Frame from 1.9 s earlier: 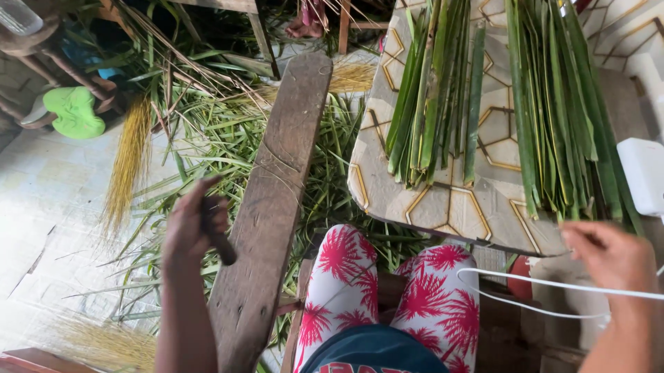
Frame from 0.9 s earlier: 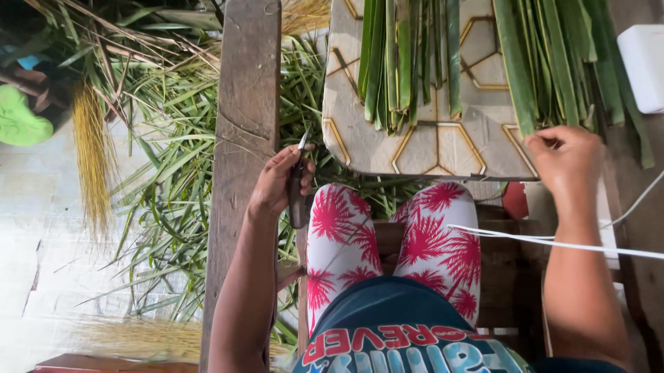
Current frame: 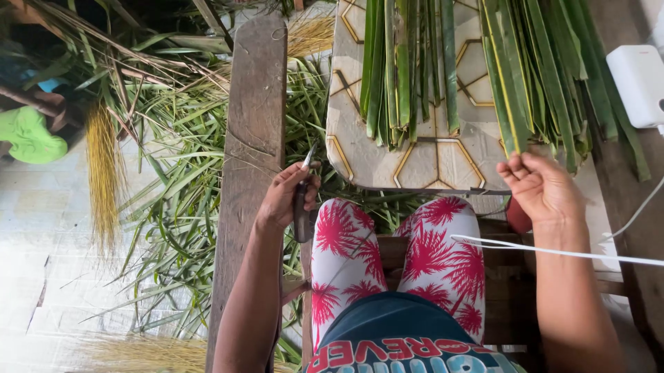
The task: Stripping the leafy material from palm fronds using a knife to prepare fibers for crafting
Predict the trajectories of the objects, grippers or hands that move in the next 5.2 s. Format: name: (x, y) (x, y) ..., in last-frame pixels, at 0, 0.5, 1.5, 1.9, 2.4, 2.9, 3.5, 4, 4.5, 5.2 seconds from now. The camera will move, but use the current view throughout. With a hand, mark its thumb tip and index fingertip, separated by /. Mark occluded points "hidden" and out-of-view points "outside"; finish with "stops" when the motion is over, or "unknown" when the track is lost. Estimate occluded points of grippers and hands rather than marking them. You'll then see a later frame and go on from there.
small knife with dark handle: (303, 197) (395, 173) (407, 140) (367, 151) (336, 174) (326, 177) (326, 180) (326, 181) (321, 181) (318, 182)
long palm leaflet with thin yellow midrib: (498, 67) (458, 74) (407, 40) (338, 51) (279, 86) (248, 100) (232, 103) (260, 108) stops
left hand: (305, 170)/(315, 165) (417, 152)/(416, 166) (432, 126)/(424, 128) (383, 127)/(378, 130) (346, 149)/(342, 150) (329, 147)/(326, 152) (330, 152)/(326, 158) (328, 154)/(325, 159) (325, 155)/(322, 159) (320, 153)/(318, 156)
right hand: (528, 155)/(523, 150) (475, 172)/(471, 166) (460, 166)/(454, 165) (418, 158)/(415, 159) (377, 170)/(375, 170) (368, 174)/(367, 172) (372, 173)/(370, 170) (365, 174)/(363, 173) (357, 175)/(355, 175) (353, 172)/(353, 172)

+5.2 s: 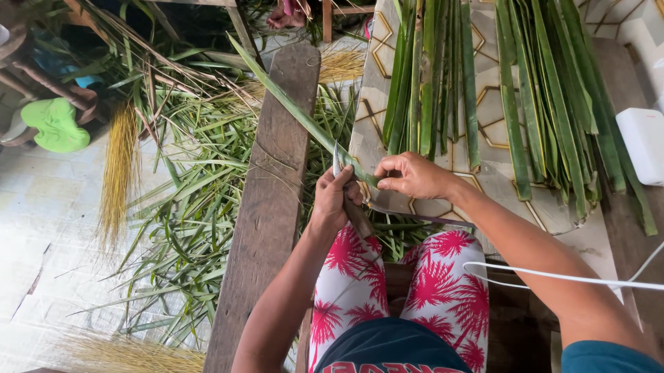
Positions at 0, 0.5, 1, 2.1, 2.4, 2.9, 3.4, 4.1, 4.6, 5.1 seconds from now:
small knife with dark handle: (344, 194) (350, 192) (351, 196) (347, 197) (340, 213) (334, 216) (334, 215) (347, 226) stops
long palm leaflet with thin yellow midrib: (300, 115) (292, 119) (278, 128) (271, 135) (279, 138) (281, 133) (237, 122) (268, 142) (289, 125) (265, 137)
left hand: (351, 167)/(348, 170) (354, 169)/(353, 173) (358, 170)/(358, 172) (352, 174)/(350, 175) (347, 190)/(344, 193) (343, 192)/(341, 193) (342, 191)/(340, 192) (345, 196)/(352, 194) (351, 202)/(356, 190) (346, 202)/(349, 191)
right hand: (381, 188)/(381, 189) (386, 165)/(385, 166) (382, 152)/(380, 151) unknown

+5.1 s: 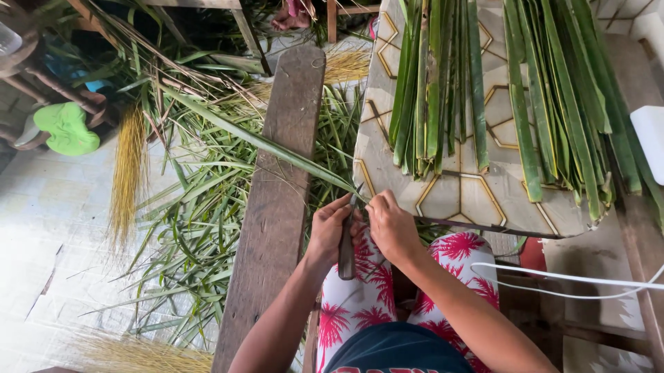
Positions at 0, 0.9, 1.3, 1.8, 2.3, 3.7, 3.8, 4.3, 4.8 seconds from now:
small knife with dark handle: (348, 231) (344, 237) (335, 240) (322, 243) (297, 227) (296, 212) (293, 211) (293, 198) (292, 186)
long palm leaflet with thin yellow midrib: (265, 144) (260, 136) (263, 138) (270, 132) (269, 137) (288, 158) (288, 161) (305, 169) (325, 179)
left hand: (347, 207)/(350, 195) (343, 210)/(345, 200) (338, 213)/(342, 204) (330, 215)/(333, 205) (301, 200)/(303, 191) (296, 187)/(301, 178) (291, 185)/(296, 175) (289, 173)/(296, 163) (291, 161)/(298, 151)
right hand: (368, 207)/(374, 211) (360, 205)/(372, 204) (354, 206)/(368, 213) (346, 214)/(354, 219) (346, 234)/(352, 237) (394, 275)/(395, 277) (397, 280)/(398, 280) (415, 302)/(417, 302) (440, 325)/(445, 327)

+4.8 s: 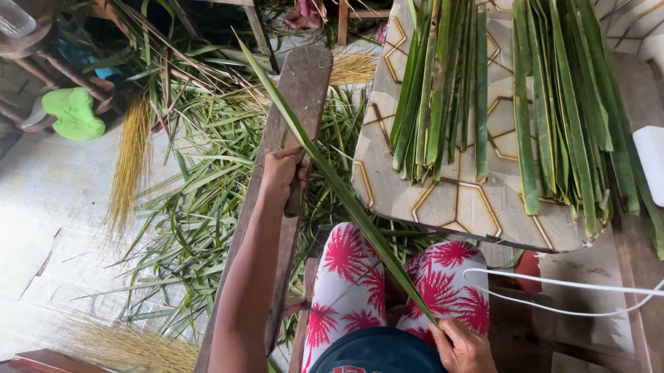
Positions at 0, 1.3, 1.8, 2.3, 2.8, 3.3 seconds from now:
small knife with dark handle: (297, 180) (278, 149) (259, 124) (304, 185) (328, 216) (320, 209)
long palm leaflet with thin yellow midrib: (330, 175) (358, 217) (365, 226) (365, 204) (328, 181) (296, 141)
left hand: (297, 154)/(304, 146) (275, 124)/(276, 116) (253, 98)/(257, 88) (321, 158)/(322, 166) (341, 197)/(337, 197) (327, 190)/(328, 194)

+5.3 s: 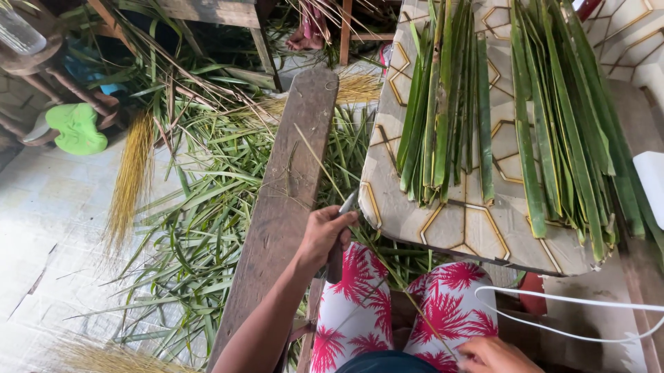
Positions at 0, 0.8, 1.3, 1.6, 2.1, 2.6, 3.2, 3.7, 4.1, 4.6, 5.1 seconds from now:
small knife with dark handle: (339, 236) (347, 239) (347, 237) (346, 235) (352, 233) (347, 234) (333, 221) (310, 210) (282, 198) (248, 194) (276, 202)
long palm leaflet with thin yellow midrib: (368, 238) (371, 218) (368, 214) (367, 208) (372, 210) (369, 210) (365, 206) (362, 212) (361, 217) (359, 220) (362, 204)
left hand: (354, 216)/(354, 222) (360, 214)/(364, 210) (355, 210)/(361, 197) (354, 208)/(361, 198) (361, 207)/(362, 200) (359, 208)/(360, 201) (341, 196)/(343, 188) (313, 181)/(315, 173) (279, 172)/(280, 161) (240, 167)/(240, 155) (274, 169)/(277, 157)
right hand: (455, 357)/(455, 344) (380, 233)/(377, 234) (369, 215)/(370, 214) (370, 212)/(369, 212) (368, 207)/(368, 208) (367, 210)/(370, 210) (369, 215)/(370, 214) (369, 221)/(368, 220) (368, 225)/(367, 223) (368, 228)/(366, 228) (370, 219)/(369, 220)

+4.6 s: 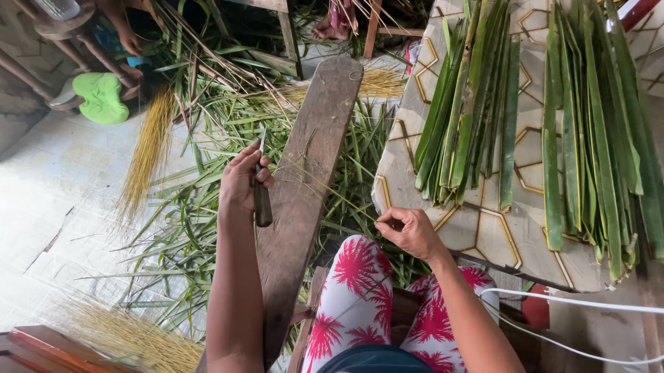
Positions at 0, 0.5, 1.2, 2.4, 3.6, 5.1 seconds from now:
small knife with dark handle: (260, 180) (288, 191) (359, 232) (331, 206) (268, 180) (316, 200)
long palm leaflet with thin yellow midrib: (370, 218) (375, 202) (384, 213) (376, 208) (373, 212) (377, 209)
left hand: (255, 152)/(256, 140) (290, 157)/(294, 145) (374, 207)/(378, 199) (338, 178)/(343, 168) (262, 148)/(264, 133) (325, 171)/(329, 163)
right hand: (378, 227)/(377, 227) (382, 218)/(381, 219) (384, 210)/(386, 210) (381, 220)/(383, 219) (379, 225)/(382, 224) (381, 216)/(383, 216)

